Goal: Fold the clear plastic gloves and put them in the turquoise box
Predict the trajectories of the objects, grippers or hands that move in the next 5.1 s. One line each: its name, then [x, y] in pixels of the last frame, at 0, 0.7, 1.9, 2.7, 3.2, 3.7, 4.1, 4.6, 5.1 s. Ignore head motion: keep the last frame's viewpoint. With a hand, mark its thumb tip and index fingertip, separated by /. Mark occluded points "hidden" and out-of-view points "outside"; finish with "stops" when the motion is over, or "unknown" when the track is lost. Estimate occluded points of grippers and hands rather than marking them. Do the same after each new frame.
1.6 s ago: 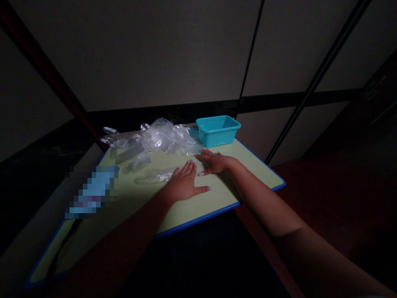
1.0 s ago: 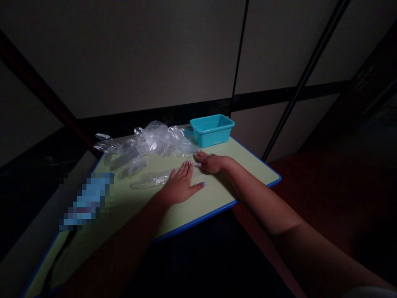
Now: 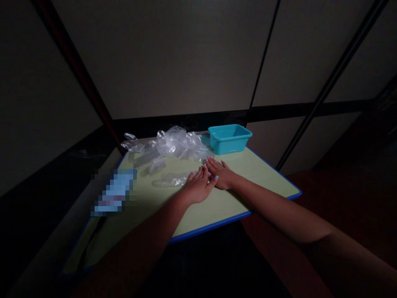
left hand: [216, 177]/[208, 167] [215, 179]/[206, 168] [218, 188]/[205, 170] [174, 176]/[171, 176] [172, 185]/[165, 186] [171, 188]/[162, 189] [169, 190]/[161, 190] [185, 176]/[182, 166] [206, 190]/[201, 175]

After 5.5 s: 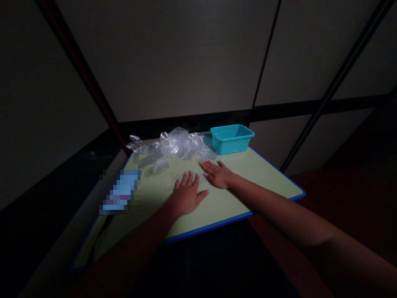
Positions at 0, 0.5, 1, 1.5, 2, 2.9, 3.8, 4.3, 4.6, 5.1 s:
clear plastic glove: [187, 180] [190, 178] [194, 177] [200, 176] [195, 176] [197, 176] [196, 178] [194, 178] [193, 177] [198, 176]
left hand: [208, 191]/[198, 176] [195, 184]/[176, 174] [194, 185]/[175, 173] [209, 186]/[199, 170] [222, 177]/[211, 168] [204, 178]/[194, 169] [189, 178]/[179, 169] [182, 177]/[169, 170] [227, 177]/[210, 165] [212, 180]/[198, 168]
right hand: [205, 175]/[200, 163] [204, 174]/[200, 163] [212, 171]/[208, 161] unknown

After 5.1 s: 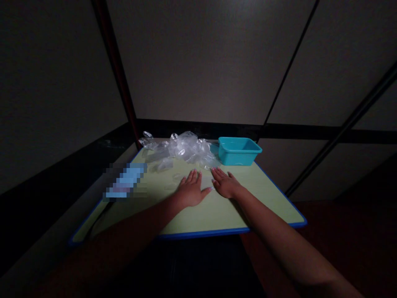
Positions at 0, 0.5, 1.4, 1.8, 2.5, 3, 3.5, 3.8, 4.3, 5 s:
left hand: [212, 188]/[200, 173] [206, 188]/[196, 171] [209, 184]/[205, 172] [210, 186]/[203, 174] [202, 184]/[190, 171] [195, 181]/[180, 170] [203, 190]/[206, 179] [199, 187]/[198, 175] [184, 177]/[175, 167] [180, 166]/[180, 167]
right hand: [213, 181]/[212, 169] [224, 175]/[222, 167] [209, 184]/[202, 171] [209, 185]/[203, 173] [211, 186]/[208, 172] unknown

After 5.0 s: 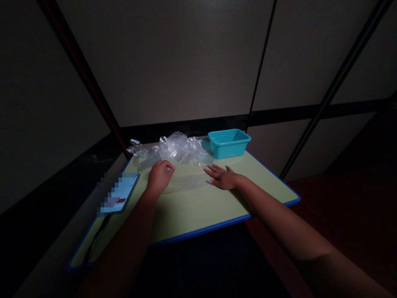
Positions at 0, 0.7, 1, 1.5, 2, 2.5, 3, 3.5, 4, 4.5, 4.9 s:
clear plastic glove: [189, 181] [192, 180] [194, 179] stops
left hand: [174, 168]/[173, 169] [209, 192]/[205, 176] [206, 190]/[201, 175] [201, 186]/[194, 173] [187, 181]/[172, 172] [202, 180]/[199, 163] [214, 187]/[213, 173] [198, 179]/[190, 170] [184, 173]/[176, 164] [213, 190]/[213, 175] [208, 187]/[204, 175]

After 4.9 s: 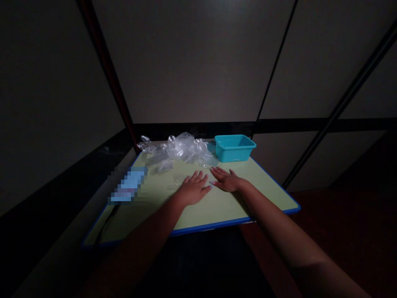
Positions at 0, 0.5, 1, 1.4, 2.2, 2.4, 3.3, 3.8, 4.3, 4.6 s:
left hand: [211, 187]/[208, 176] [196, 182]/[189, 172] [187, 181]/[179, 171] [176, 170]/[173, 169] [180, 177]/[176, 176] [180, 176]/[175, 176] [180, 178]/[177, 177] [180, 177]/[179, 176] stops

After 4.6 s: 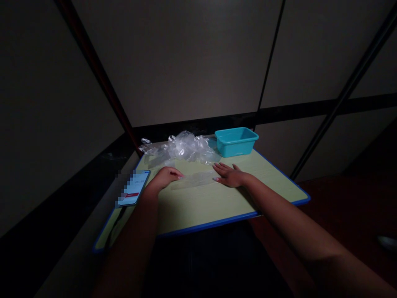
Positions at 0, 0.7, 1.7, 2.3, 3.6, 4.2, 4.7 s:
left hand: [180, 178]/[183, 177] [180, 181]/[182, 179] [180, 181]/[183, 178] [201, 175]/[198, 164] [190, 187]/[183, 178] stops

